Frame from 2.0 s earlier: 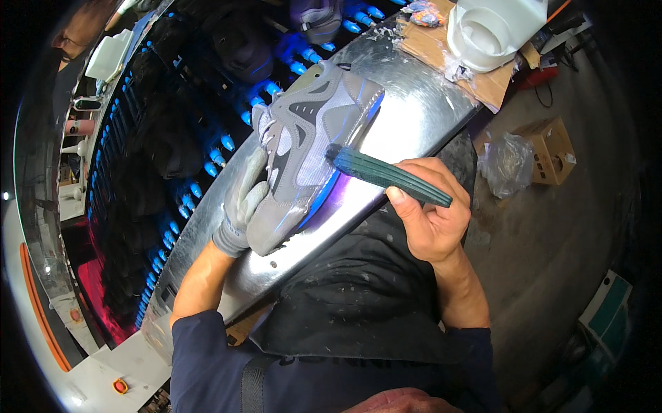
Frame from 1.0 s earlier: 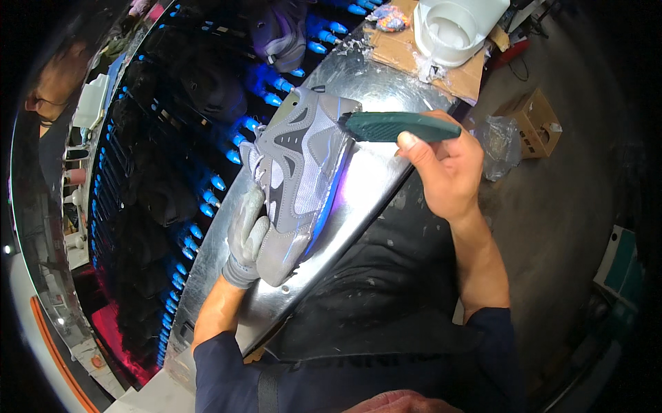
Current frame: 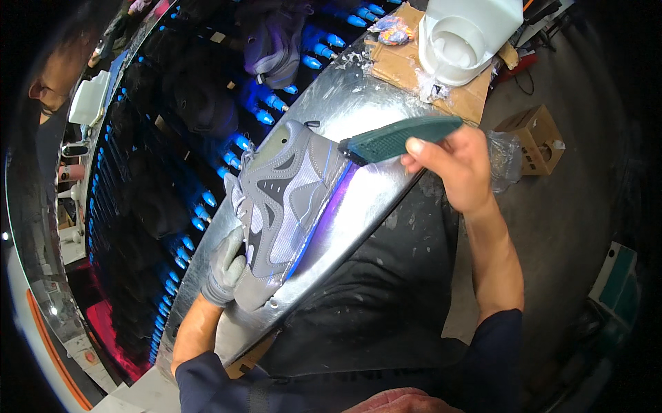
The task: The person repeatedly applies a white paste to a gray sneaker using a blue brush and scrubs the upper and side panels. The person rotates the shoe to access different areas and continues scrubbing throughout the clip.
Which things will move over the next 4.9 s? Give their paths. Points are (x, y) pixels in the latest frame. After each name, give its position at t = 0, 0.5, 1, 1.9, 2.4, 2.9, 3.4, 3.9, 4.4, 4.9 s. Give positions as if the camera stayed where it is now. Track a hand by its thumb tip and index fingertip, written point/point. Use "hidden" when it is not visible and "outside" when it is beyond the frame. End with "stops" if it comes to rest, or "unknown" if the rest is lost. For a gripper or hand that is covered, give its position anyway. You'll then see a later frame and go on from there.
blue-green brush: (399, 138) (386, 183) (369, 218) (381, 228) (385, 202) (420, 200) (439, 157) (438, 225) (470, 252) (494, 243)
gray sneaker: (288, 206) (286, 208) (289, 204) (309, 169) (311, 167) (318, 167) (329, 160) (331, 161) (363, 157) (407, 126)
left hand: (246, 255)/(246, 224) (245, 256)/(246, 224) (249, 246)/(251, 218) (307, 228)/(303, 193) (299, 231)/(286, 192) (314, 215)/(294, 173) (328, 223)/(322, 157) (333, 214)/(331, 136) (361, 199)/(369, 105) (392, 167)/(410, 84)
right hand: (409, 147)/(404, 148) (394, 194)/(392, 175) (377, 221)/(375, 204) (390, 234)/(388, 217) (394, 215)/(388, 198) (432, 215)/(416, 204) (459, 171)/(444, 165) (444, 242)/(450, 218) (468, 262)/(486, 250) (506, 252)/(520, 239)

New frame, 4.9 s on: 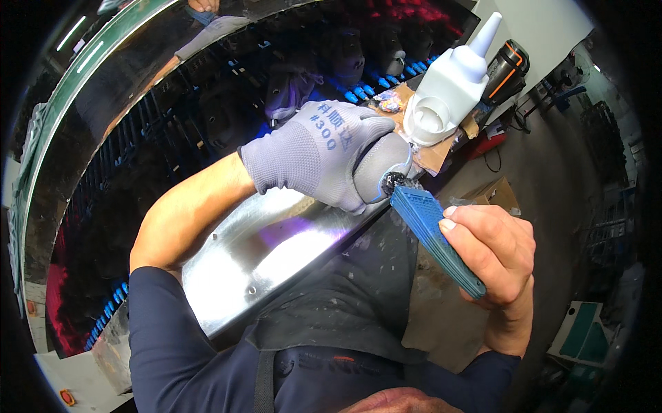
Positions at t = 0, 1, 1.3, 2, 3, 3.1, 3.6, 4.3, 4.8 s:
blue-green brush: (432, 232) (447, 118) (448, 121) (460, 127) (419, 163) (418, 168) (395, 203) (411, 183) (392, 203)
gray sneaker: (381, 165) (314, 151) (321, 135) (319, 191) (317, 204) (314, 204) (313, 199) (322, 195) (325, 196)
left hand: (365, 193)/(387, 138) (309, 173)/(308, 118) (271, 139)/(297, 112) (287, 186)/(305, 163) (268, 210)/(297, 178) (269, 209)/(297, 177) (277, 199)/(300, 169) (293, 193)/(312, 165) (299, 190)/(315, 166)
right hand: (443, 246)/(448, 222) (453, 126)/(455, 123) (449, 123)/(454, 122) (472, 131)/(465, 131) (429, 172)/(423, 168) (428, 176)/(423, 171) (404, 213)/(403, 197) (417, 193)/(416, 187) (398, 212)/(401, 198)

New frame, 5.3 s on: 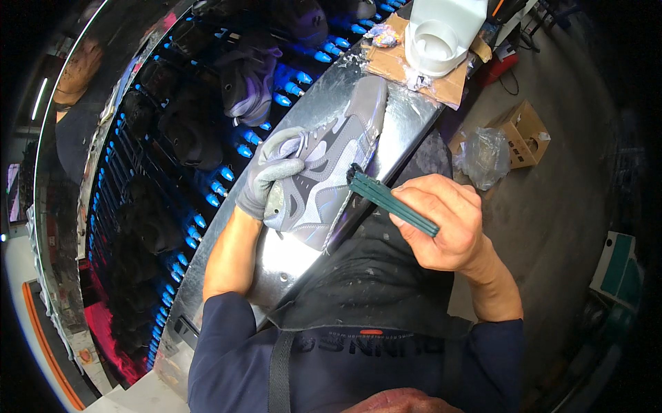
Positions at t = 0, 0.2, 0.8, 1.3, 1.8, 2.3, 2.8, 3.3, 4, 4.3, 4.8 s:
blue-green brush: (391, 201) (382, 208) (390, 212) (410, 176) (426, 181) (422, 190) (434, 173) (456, 158) (470, 160) (461, 158) (454, 144)
gray sneaker: (329, 167) (329, 166) (326, 166) (328, 134) (334, 134) (336, 133) (334, 126) (335, 104) (366, 83) (365, 81) (363, 71)
left hand: (299, 168)/(310, 132) (299, 165)/(311, 131) (301, 155)/(311, 127) (291, 110)/(308, 93) (298, 112)/(308, 90) (304, 104)/(310, 83) (301, 90)/(309, 75) (295, 79)/(305, 56) (308, 24)/(357, 29) (309, 23)/(359, 26) (284, 30)/(337, 32)
right hand: (400, 210)/(400, 194) (398, 219)/(390, 196) (412, 214)/(399, 195) (417, 186)/(418, 169) (430, 191)/(434, 173) (435, 198)/(430, 174) (450, 181)/(445, 159) (458, 175)/(463, 153) (500, 167)/(489, 140) (494, 171)/(470, 146) (475, 153)/(463, 141)

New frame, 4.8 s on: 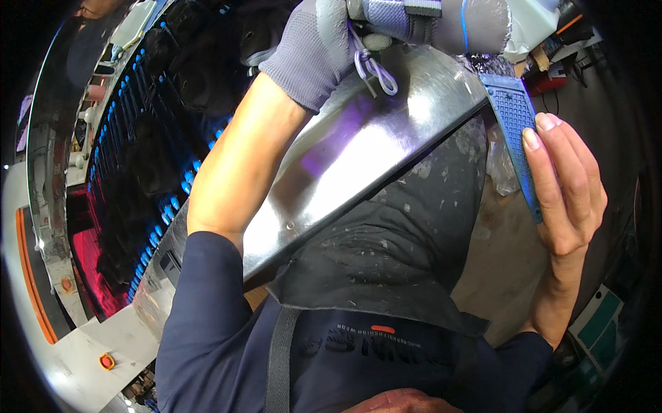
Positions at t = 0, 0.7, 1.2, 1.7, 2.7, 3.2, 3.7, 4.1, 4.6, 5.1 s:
blue-green brush: (514, 129) (469, 78) (432, 155) (423, 84) (413, 76) (489, 100) (489, 90) (501, 86) (536, 64) (511, 42)
gray sneaker: (434, 23) (369, 97) (333, 109) (184, 146) hidden hidden hidden hidden hidden hidden
gray sneaker: (293, 5) (293, 5) hidden hidden hidden (291, 70) (398, 94) (345, 87) (419, 42) (370, 70)
left hand: outside (352, 52)/(381, 54) (294, 80)/(325, 67) (122, 145)/(128, 133) (211, 45)/(194, 44) (276, 74)/(268, 65) (337, 150)/(363, 66) (359, 138)/(356, 50) (413, 116)/(398, 34) (362, 150)/(357, 95)
right hand: (530, 147)/(529, 127) (476, 95)/(476, 81) (447, 167)/(446, 144) (447, 94)/(427, 83) (433, 87)/(418, 79) (502, 113)/(491, 106) (501, 101)/(491, 95) (511, 95)/(500, 90) (540, 65)/(537, 64) (514, 43)/(520, 46)

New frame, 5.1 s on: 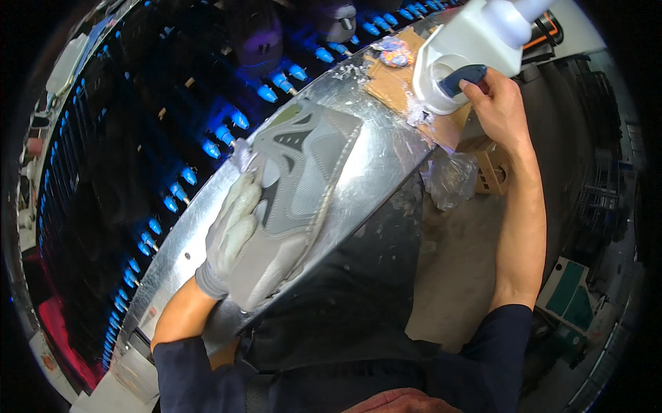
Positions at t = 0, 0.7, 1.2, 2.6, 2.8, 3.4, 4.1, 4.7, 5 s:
blue-green brush: (461, 80) (483, 103) (380, 212) (386, 166) (405, 174) (405, 152) (402, 191) (392, 218) (391, 233)
gray sneaker: (293, 196) (294, 187) (280, 181) (271, 190) (270, 193) (268, 198) (299, 166) (305, 166) (309, 166)
left hand: (297, 250)/(283, 198) (264, 233)/(253, 207) (251, 231)/(246, 202) (237, 239)/(233, 209) (221, 235)/(220, 197) (232, 251)/(222, 202) (279, 221)/(281, 193) (265, 201)/(258, 155) (282, 208)/(277, 164)
right hand: (465, 82)/(470, 83) (492, 112)/(480, 108) (385, 224)/(387, 206) (392, 182)/(386, 171) (404, 189)/(400, 178) (414, 161)/(409, 155) (407, 207)/(399, 197) (397, 229)/(399, 211) (396, 243)/(399, 226)

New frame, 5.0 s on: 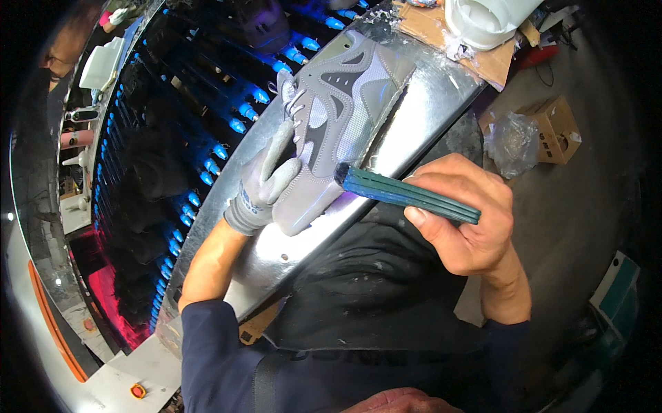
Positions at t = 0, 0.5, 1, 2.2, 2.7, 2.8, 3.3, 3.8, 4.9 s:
blue-green brush: (405, 193) (462, 140) (468, 162) (506, 240) (546, 222) (553, 213) (557, 101) (510, 22) (503, 54)
gray sneaker: (336, 129) (350, 130) (354, 128) (413, 109) (465, 88) (470, 86) outside (345, 52) (347, 122)
left hand: (310, 173)/(303, 129) (350, 176)/(343, 130) (351, 184)/(352, 109) (407, 148)/(438, 59) (425, 127)/(475, 57) (428, 123)/(480, 56) (348, 53)/(321, 14) (256, 93)/(308, 38) (303, 136)/(319, 87)
right hand: (413, 206)/(414, 185) (475, 161)/(463, 145) (471, 186)/(471, 168) (507, 254)/(529, 242) (558, 234)/(575, 230) (571, 230)/(585, 224) (563, 115)/(558, 104) (513, 27)/(515, 24) (520, 58)/(507, 56)

